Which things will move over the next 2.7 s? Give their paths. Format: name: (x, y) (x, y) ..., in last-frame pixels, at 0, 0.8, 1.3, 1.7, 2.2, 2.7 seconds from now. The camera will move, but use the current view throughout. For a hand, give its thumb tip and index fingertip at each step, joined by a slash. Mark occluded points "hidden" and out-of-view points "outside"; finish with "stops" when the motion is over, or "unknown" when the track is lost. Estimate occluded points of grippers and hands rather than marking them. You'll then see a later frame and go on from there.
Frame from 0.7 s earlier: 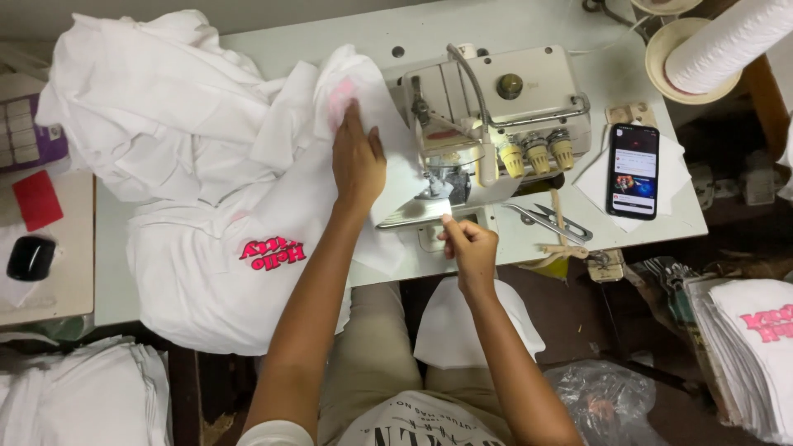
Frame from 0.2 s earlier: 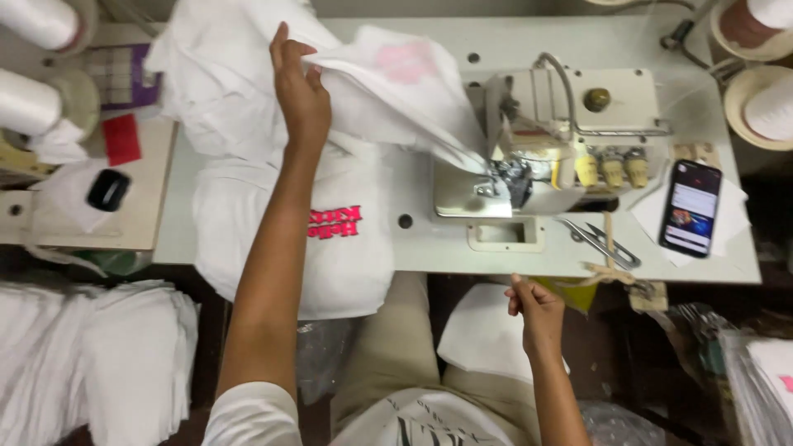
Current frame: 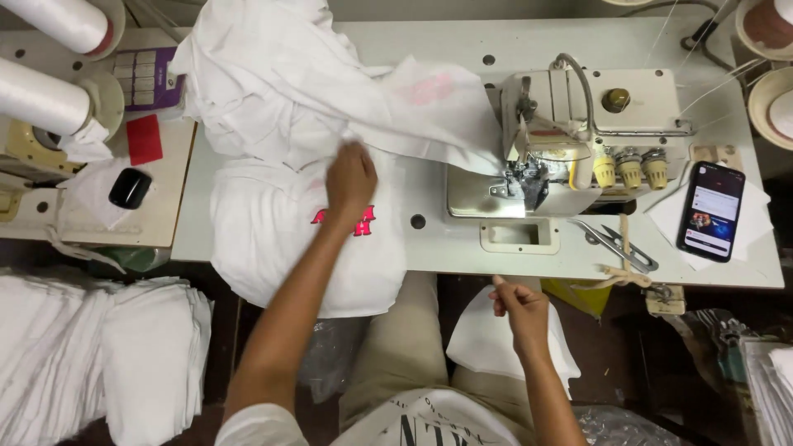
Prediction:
white shirt with pink Hello Kitty lettering: (301, 235) (302, 240) (300, 248) (269, 268) (399, 258) (387, 257)
left hand: (365, 158)/(357, 146) (380, 215)/(378, 213) (340, 242)/(339, 234) (291, 234)/(292, 235) (491, 211)/(494, 187) (479, 323)/(475, 328)
right hand: (495, 279)/(492, 298) (377, 262)/(396, 225) (369, 264)/(381, 221) (341, 296)/(338, 295) (489, 293)/(487, 293) (541, 329)/(538, 319)

